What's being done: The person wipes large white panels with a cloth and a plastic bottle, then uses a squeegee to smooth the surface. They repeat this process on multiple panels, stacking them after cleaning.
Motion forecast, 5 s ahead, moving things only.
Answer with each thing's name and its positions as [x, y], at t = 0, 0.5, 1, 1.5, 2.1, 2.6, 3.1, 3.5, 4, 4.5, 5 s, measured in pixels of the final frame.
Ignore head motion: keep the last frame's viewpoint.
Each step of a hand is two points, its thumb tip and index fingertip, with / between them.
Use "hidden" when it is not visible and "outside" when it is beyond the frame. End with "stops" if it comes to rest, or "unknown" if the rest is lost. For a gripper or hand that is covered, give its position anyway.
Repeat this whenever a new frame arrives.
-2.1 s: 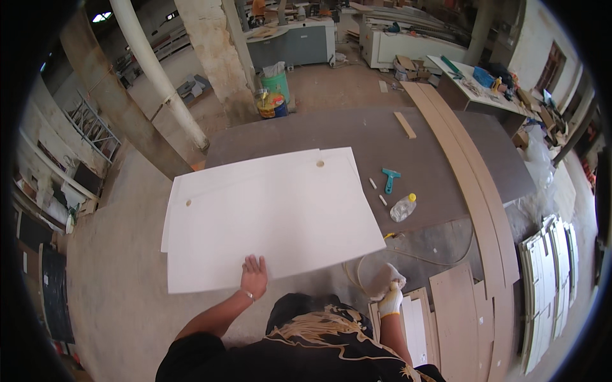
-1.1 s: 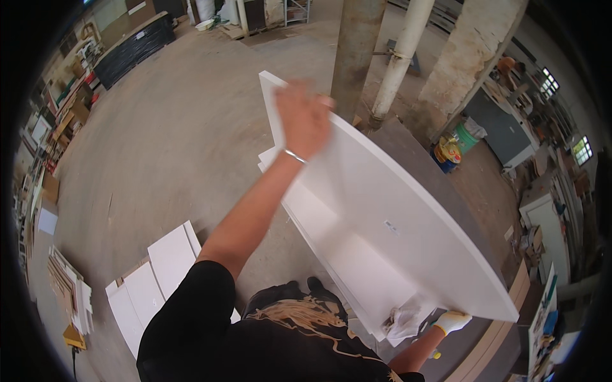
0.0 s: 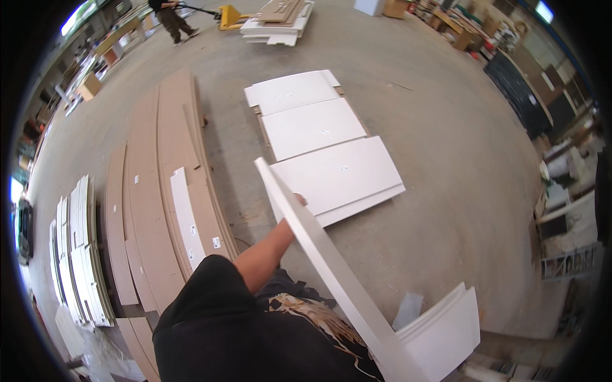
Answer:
large white panel with two round holes: [339, 301] [301, 209] [295, 166] [284, 134] [310, 122] [346, 140] [361, 149] [362, 152] [371, 156] stops
left hand: [299, 201]/[300, 204] [194, 158]/[203, 161] [219, 126]/[213, 136] [237, 104]/[233, 109] [258, 91]/[257, 96] [298, 96]/[296, 100] [311, 115]/[317, 106] [313, 114]/[320, 107] [277, 144]/[279, 145] [255, 202]/[252, 204] [292, 145]/[292, 143]
right hand: [433, 349]/[431, 341] [428, 283]/[422, 276] [385, 264]/[376, 271] [323, 222]/[316, 229] [333, 194]/[326, 202] [363, 217]/[362, 221] [364, 213]/[375, 222] [367, 206]/[379, 215] [353, 213]/[366, 218] [218, 256]/[217, 255] [228, 263]/[233, 267]

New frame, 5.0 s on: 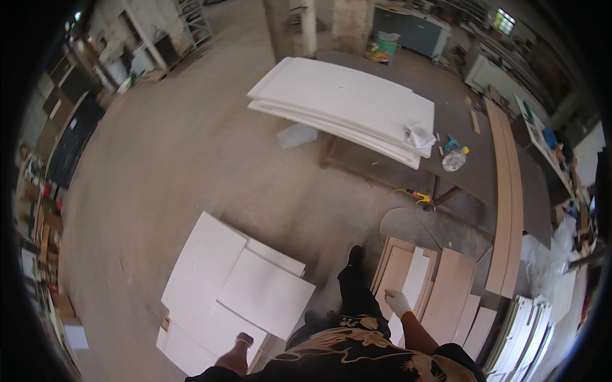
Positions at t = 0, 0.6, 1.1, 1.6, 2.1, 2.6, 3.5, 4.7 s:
large white panel with label: [344, 95] [344, 95] [340, 106] [341, 125] [346, 115] [337, 116] stops
white cleaning cloth: [418, 136] [418, 136] [437, 137] [459, 135] [406, 110] [415, 100] [276, 69] [384, 105]
left hand: [252, 336]/[250, 337] [308, 178]/[308, 179] [329, 132]/[329, 123] [280, 106]/[272, 98] [344, 122]/[346, 109] [355, 124]/[354, 113] [364, 130]/[366, 121] [307, 154]/[316, 143]
right hand: [386, 296]/[384, 291] [409, 150]/[418, 141] [445, 145]/[444, 143] [454, 146]/[456, 144] [399, 125]/[407, 115] [407, 112]/[410, 109] [272, 103]/[268, 103] [371, 118]/[378, 110]

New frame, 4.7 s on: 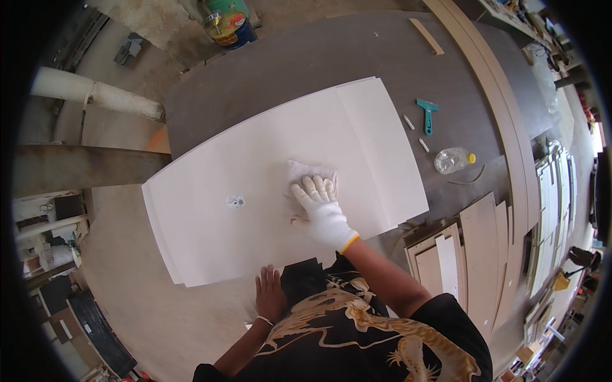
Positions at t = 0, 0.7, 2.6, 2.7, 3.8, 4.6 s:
white cleaning cloth: [311, 181] [308, 194] stops
teal squeegee: [427, 114] [423, 107] [313, 104] [303, 107] [162, 165] [196, 290]
left hand: [280, 290]/[275, 271] [276, 283]/[272, 260] [234, 224]/[219, 203] [235, 224]/[219, 203] [270, 229]/[249, 213] [273, 228]/[256, 213]
right hand: [307, 209]/[305, 184] [423, 116]/[430, 104] [339, 104]/[323, 99] [329, 105]/[312, 101] [161, 147]/[160, 160] [199, 276]/[202, 281]

